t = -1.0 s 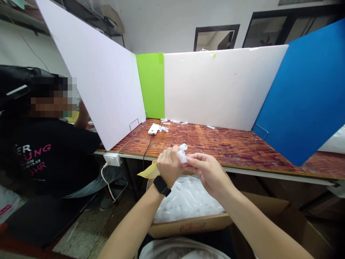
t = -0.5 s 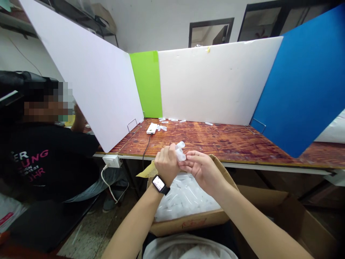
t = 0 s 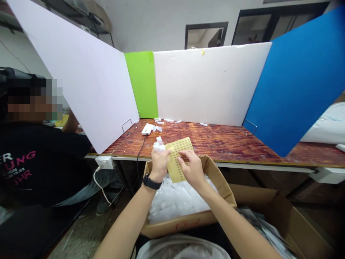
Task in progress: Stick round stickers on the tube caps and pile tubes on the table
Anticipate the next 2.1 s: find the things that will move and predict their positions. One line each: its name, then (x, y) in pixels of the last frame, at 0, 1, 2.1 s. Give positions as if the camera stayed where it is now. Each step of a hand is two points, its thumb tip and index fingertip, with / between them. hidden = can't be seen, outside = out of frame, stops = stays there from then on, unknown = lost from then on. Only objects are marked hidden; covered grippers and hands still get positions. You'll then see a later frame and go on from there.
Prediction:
yellow sticker sheet: (180, 158) (178, 159) (187, 171)
bunch of white plastic tubes: (159, 146) (163, 149) (174, 153)
left hand: (172, 149)/(166, 144) (176, 153)/(170, 151) (180, 155)/(173, 146)

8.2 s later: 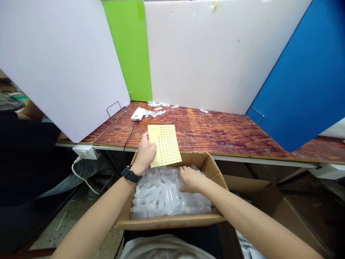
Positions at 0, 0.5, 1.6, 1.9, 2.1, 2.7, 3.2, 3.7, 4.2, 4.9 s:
yellow sticker sheet: (164, 145) (166, 145) (167, 146) (174, 159) (175, 159) (170, 184) (170, 184) (170, 184) (170, 184) (171, 180)
bunch of white plastic tubes: hidden (174, 176) (170, 181) (194, 154) (186, 156) (187, 155) (181, 153) (178, 156) (169, 155) (158, 148)
left hand: (154, 144)/(154, 134) (155, 144)/(153, 132) (155, 146)/(154, 134) (163, 156)/(165, 141) (170, 161)/(167, 142) (193, 175)/(184, 146) (184, 165)/(184, 153) (183, 173)/(186, 168) (178, 166)/(180, 159) (171, 156)/(169, 153)
right hand: (181, 191)/(178, 171) (175, 183)/(175, 177) (169, 191)/(169, 185) (187, 158)/(186, 152) (180, 161)/(182, 153) (176, 163)/(179, 149) (172, 159)/(173, 147) (175, 159)/(173, 143) (168, 180)/(170, 144) (178, 162)/(183, 155)

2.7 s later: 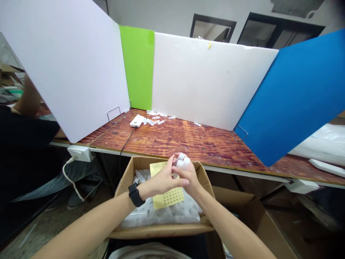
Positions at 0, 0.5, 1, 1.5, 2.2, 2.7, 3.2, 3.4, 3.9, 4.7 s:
yellow sticker sheet: (167, 187) (167, 187) (167, 187) (167, 187) (166, 185) (172, 163) (171, 158) (173, 157) (170, 165) (170, 168)
bunch of white plastic tubes: (182, 161) (177, 160) (174, 162) (167, 160) (157, 154) (148, 148) (153, 148) (154, 148) (159, 151) (158, 153)
left hand: (186, 180)/(180, 153) (179, 171)/(179, 160) (177, 178)/(180, 174) (174, 171)/(175, 165) (169, 161)/(167, 159) (160, 154)/(157, 150) (165, 152)/(161, 148) (167, 153)/(163, 151) (170, 156)/(167, 152) (170, 159)/(168, 155)
right hand: (173, 168)/(176, 156) (169, 164)/(170, 154) (172, 164)/(171, 150) (164, 184)/(169, 151) (173, 168)/(178, 163) (182, 157)/(183, 159) (185, 153)/(189, 147) (173, 158)/(172, 155) (172, 157)/(170, 157) (173, 158)/(171, 160)

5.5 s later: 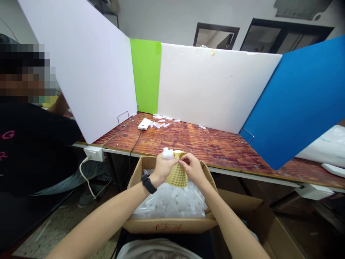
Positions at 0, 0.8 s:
bunch of white plastic tubes: (168, 154) (173, 162)

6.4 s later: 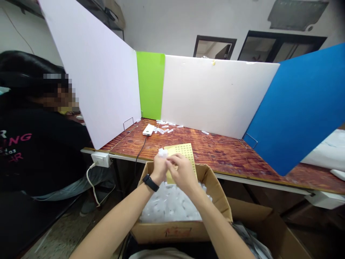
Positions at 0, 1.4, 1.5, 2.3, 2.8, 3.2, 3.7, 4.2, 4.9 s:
right hand: (168, 163)/(166, 161) (224, 255)/outside (222, 254)/outside outside (180, 167)/(180, 166) (176, 160)/(175, 161) (178, 159)/(176, 160) (180, 158)/(177, 157) (184, 157)/(184, 159)

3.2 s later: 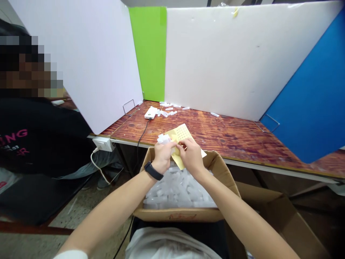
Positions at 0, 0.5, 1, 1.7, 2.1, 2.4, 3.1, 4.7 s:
yellow sticker sheet: (181, 142) (182, 143) (183, 142) (185, 146) (186, 143) (186, 145) (184, 133) (152, 154)
bunch of white plastic tubes: (163, 140) (165, 139) (168, 138) (168, 137) (169, 139) (170, 138) (180, 141) (181, 147)
left hand: (177, 143)/(173, 140) (179, 143)/(175, 139) (182, 142)/(178, 139) (182, 142)/(178, 138) (182, 142)/(178, 139) (182, 141)/(178, 139) (182, 140)/(180, 141) (179, 145)/(178, 147)
right hand: (179, 146)/(178, 147) (181, 144)/(179, 145) (183, 143)/(181, 143) (188, 142)/(188, 145) (186, 143)/(184, 146) (188, 144)/(188, 147) (188, 144)/(189, 147) (183, 147)/(187, 145)

